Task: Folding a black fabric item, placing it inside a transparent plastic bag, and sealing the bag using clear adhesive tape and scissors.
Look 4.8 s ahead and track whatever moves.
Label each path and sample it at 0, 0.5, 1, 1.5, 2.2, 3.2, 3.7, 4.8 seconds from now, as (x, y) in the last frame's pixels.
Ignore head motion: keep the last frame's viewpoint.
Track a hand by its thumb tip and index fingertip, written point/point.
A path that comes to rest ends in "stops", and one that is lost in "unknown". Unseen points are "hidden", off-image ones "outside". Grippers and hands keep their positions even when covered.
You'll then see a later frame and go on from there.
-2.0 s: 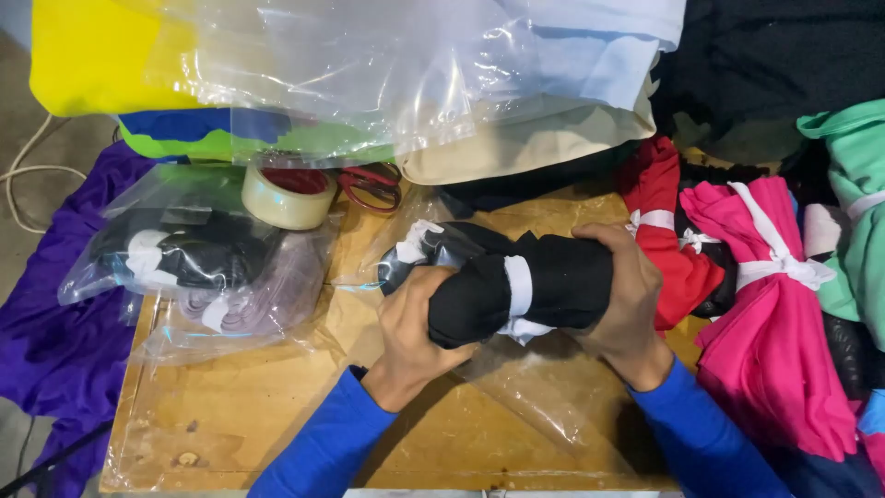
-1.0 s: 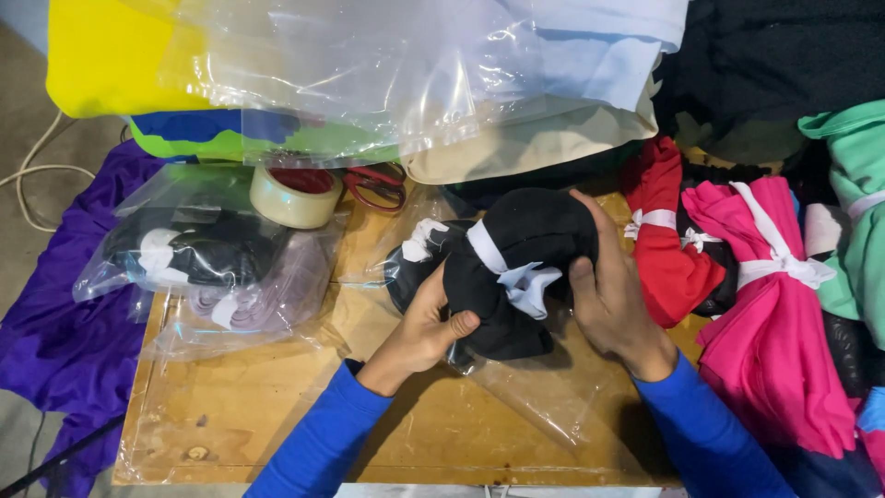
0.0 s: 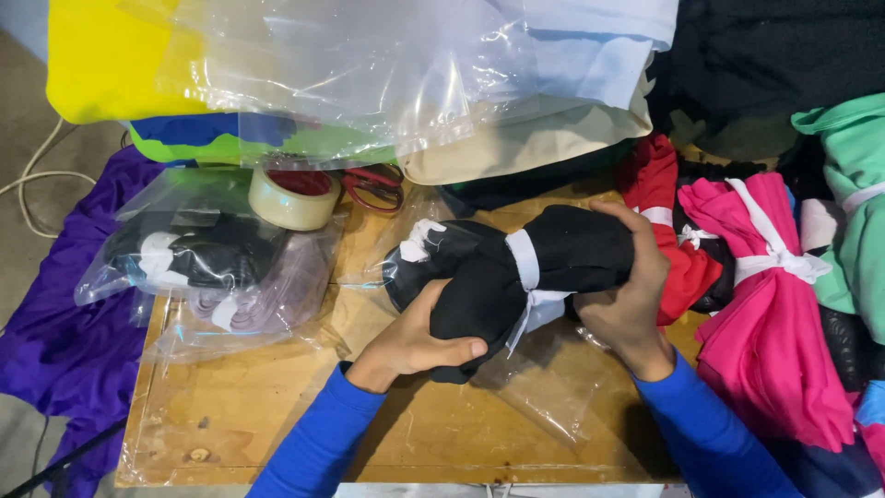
black fabric bundle with white tie: (526, 281) (512, 292) (520, 296) (648, 210) (626, 211) (639, 239) (626, 368) (534, 331)
clear plastic bag with black fabric: (460, 302) (460, 302) (460, 302) (487, 306) (478, 306) (456, 282) (449, 280) (455, 283)
left hand: (468, 351)/(473, 292) (532, 332)/(514, 258) (509, 340)/(514, 296) (458, 291)/(471, 235) (565, 431)/(599, 374) (551, 357)/(554, 361) (510, 344)/(523, 341) (557, 385)/(553, 396)
right hand: (571, 257)/(594, 203) (514, 382)/(555, 221) (495, 361)/(563, 224) (658, 249)/(649, 198) (628, 238)/(633, 190) (685, 294)/(660, 296) (680, 391)/(601, 317) (544, 356)/(543, 267)

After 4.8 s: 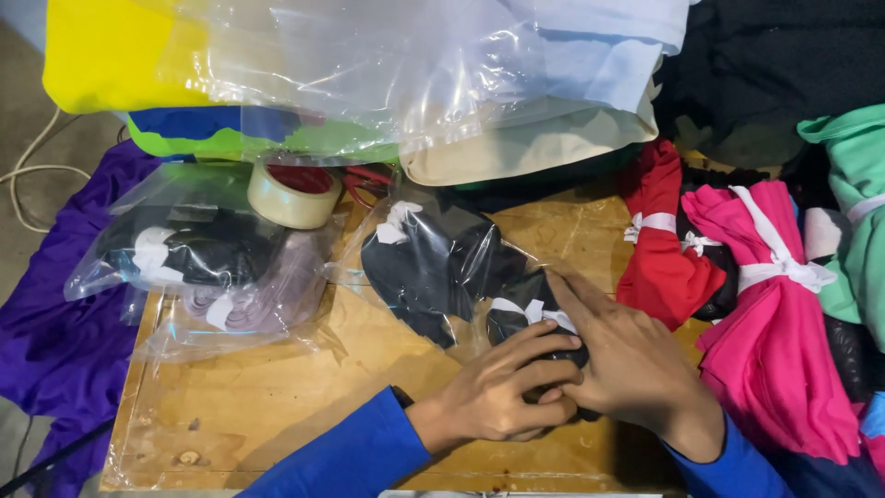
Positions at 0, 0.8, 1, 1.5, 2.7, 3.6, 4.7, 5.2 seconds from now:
black fabric bundle with white tie: (539, 336) (534, 326) (530, 323) (485, 306) (463, 293) (440, 280) (453, 283) (460, 286)
clear plastic bag with black fabric: (460, 286) (458, 287) (459, 287) (450, 280) (448, 283) (440, 279) (446, 283) (456, 285)
left hand: (565, 392)/(561, 403) (553, 379)/(564, 309) (553, 368)/(568, 309) (576, 386)/(600, 353) (580, 402)/(601, 344) (574, 368)/(592, 357) (484, 307)/(500, 253) (492, 305)/(504, 257)
right hand: (550, 362)/(548, 271) (535, 379)/(530, 274) (531, 379)/(524, 268) (515, 350)/(508, 259) (493, 334)/(509, 246) (496, 321)/(503, 256) (481, 337)/(493, 250) (623, 264)/(599, 269)

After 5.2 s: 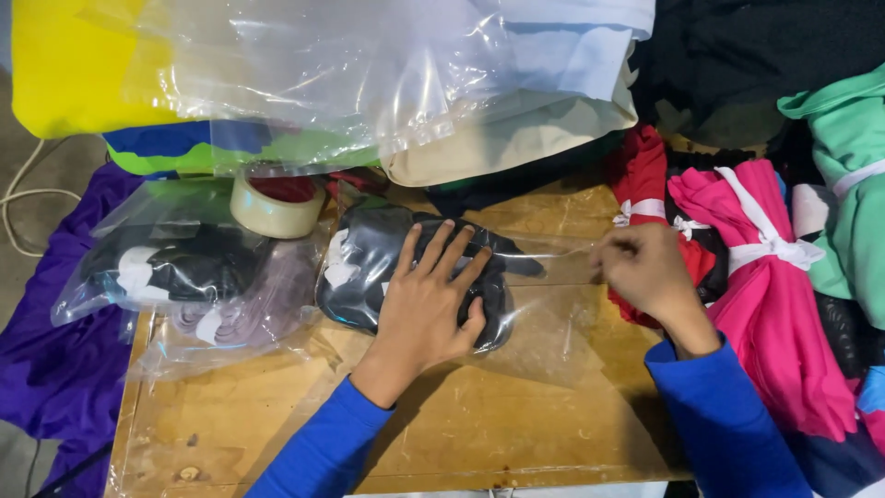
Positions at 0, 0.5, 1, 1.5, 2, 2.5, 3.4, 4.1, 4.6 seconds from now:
black fabric bundle with white tie: (445, 284) (445, 284) (442, 305) (449, 344) (442, 342) (482, 321) (497, 338) stops
clear plastic bag with black fabric: (442, 284) (440, 287) (433, 311) (439, 351) (439, 351) (475, 331) (497, 345) stops
left hand: (479, 302)/(488, 252) (478, 308)/(489, 254) (495, 316)/(479, 257) (476, 260)/(459, 227) (464, 248)/(457, 246) (423, 235)/(424, 245) (451, 259)/(451, 247) (426, 246)/(443, 234) (433, 245)/(445, 255)
right hand: (609, 254)/(586, 260) (527, 282)/(527, 232) (530, 273)/(559, 242) (548, 272)/(553, 256) (545, 265)/(551, 255) (574, 231)/(559, 223) (534, 260)/(541, 247) (537, 252)/(542, 246) (539, 255)/(545, 248)

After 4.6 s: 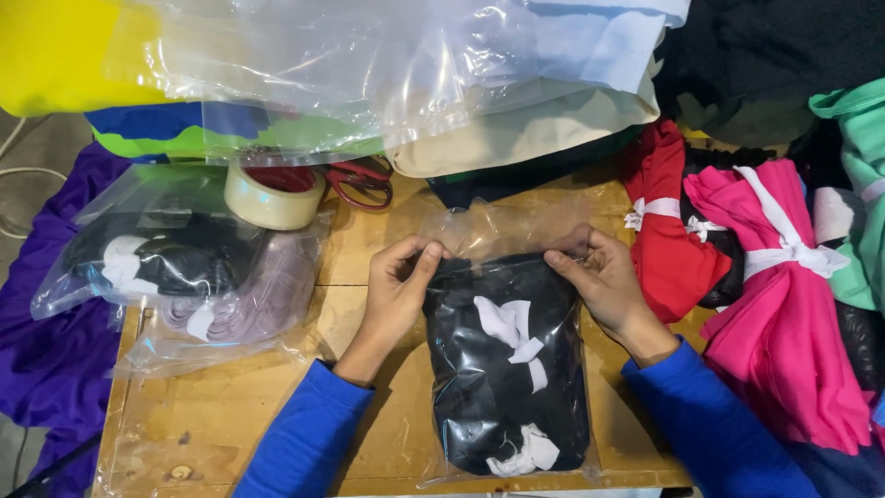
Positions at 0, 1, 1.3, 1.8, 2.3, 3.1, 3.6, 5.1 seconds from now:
black fabric bundle with white tie: (506, 342) (512, 343) (514, 347) (509, 353) (515, 343) (504, 326) (504, 329) (503, 307)
clear plastic bag with black fabric: (507, 349) (513, 362) (516, 367) (511, 372) (517, 360) (506, 343) (507, 347) (503, 318)
left hand: (439, 242)/(451, 252) (453, 274)/(451, 273) (439, 281)/(452, 301) (426, 280)/(440, 296) (436, 285)/(433, 308) (441, 273)/(422, 294) (418, 290)/(410, 301) (459, 305)/(464, 275)
right hand: (548, 252)/(554, 245) (553, 263)/(576, 263) (559, 265)/(585, 268) (579, 262)/(577, 245) (574, 245)/(577, 261) (563, 259)/(561, 220) (563, 253)/(579, 267) (572, 266)/(548, 242)

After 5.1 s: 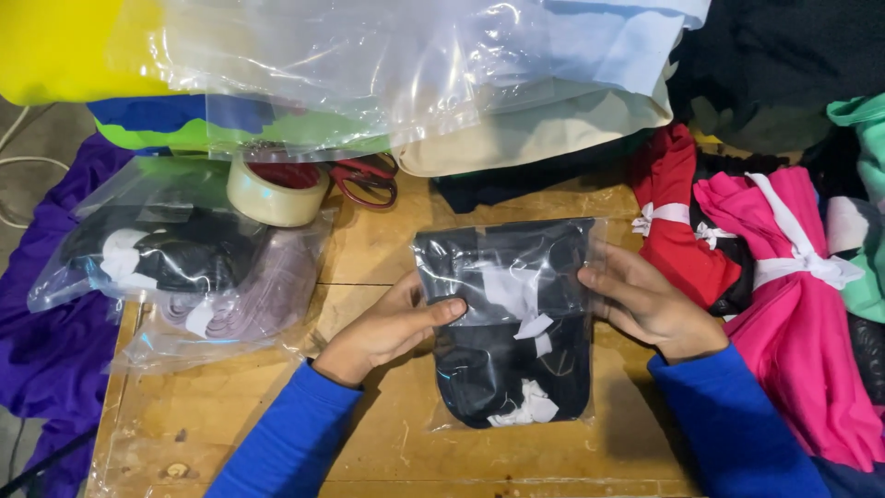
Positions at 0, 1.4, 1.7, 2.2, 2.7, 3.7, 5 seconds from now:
black fabric bundle with white tie: (509, 311) (509, 309) (510, 300) (512, 297) (507, 300) (511, 285) (506, 269)
clear plastic bag with black fabric: (509, 322) (510, 320) (511, 311) (513, 307) (510, 309) (513, 290) (509, 273)
left hand: (464, 308)/(469, 277) (462, 329)/(469, 278) (470, 305)/(474, 284) (458, 321)/(480, 289) (460, 337)/(474, 293) (453, 322)/(456, 296) (460, 304)/(463, 278)
right hand: (581, 271)/(556, 246) (573, 279)/(551, 289) (569, 269)/(555, 279) (571, 289)/(560, 274) (565, 310)/(557, 276) (567, 302)/(554, 281) (572, 279)/(547, 283)

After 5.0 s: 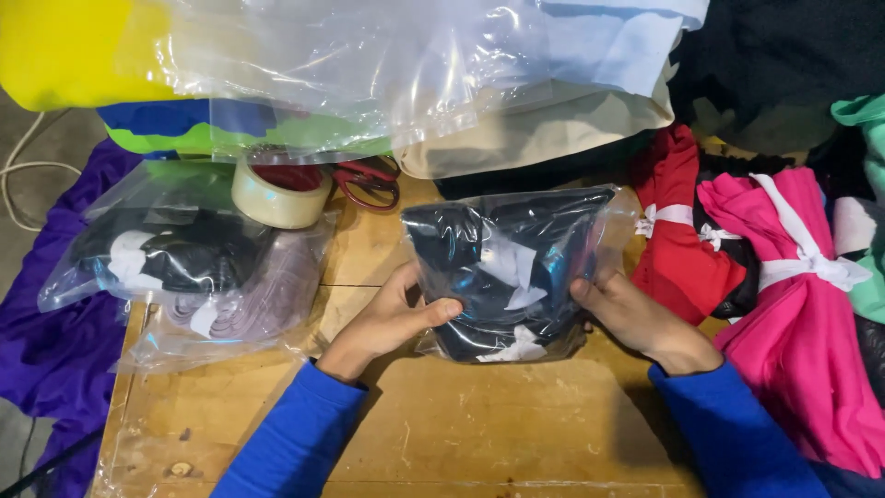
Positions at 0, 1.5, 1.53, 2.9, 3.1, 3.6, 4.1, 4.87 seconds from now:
black fabric bundle with white tie: (507, 271) (502, 289) (502, 288) (473, 282) stops
clear plastic bag with black fabric: (510, 275) (502, 286) (502, 285) (473, 279) stops
roll of clear adhesive tape: (283, 191) (283, 191) (283, 191) (279, 193) (287, 200) (381, 196) (504, 274) (522, 289)
left hand: (460, 306)/(463, 280) (431, 279)/(488, 280) (447, 296)/(501, 288) (377, 247)/(338, 184) (376, 244)/(324, 181) (382, 254)/(390, 232) (466, 316)/(482, 304) (500, 333)/(510, 264)
right hand: (573, 281)/(549, 285) (571, 275)/(533, 267) (572, 275)/(532, 268) (544, 281)/(532, 247) (544, 278)/(533, 247) (559, 267)/(549, 244) (516, 331)/(547, 232) (537, 333)/(569, 255)

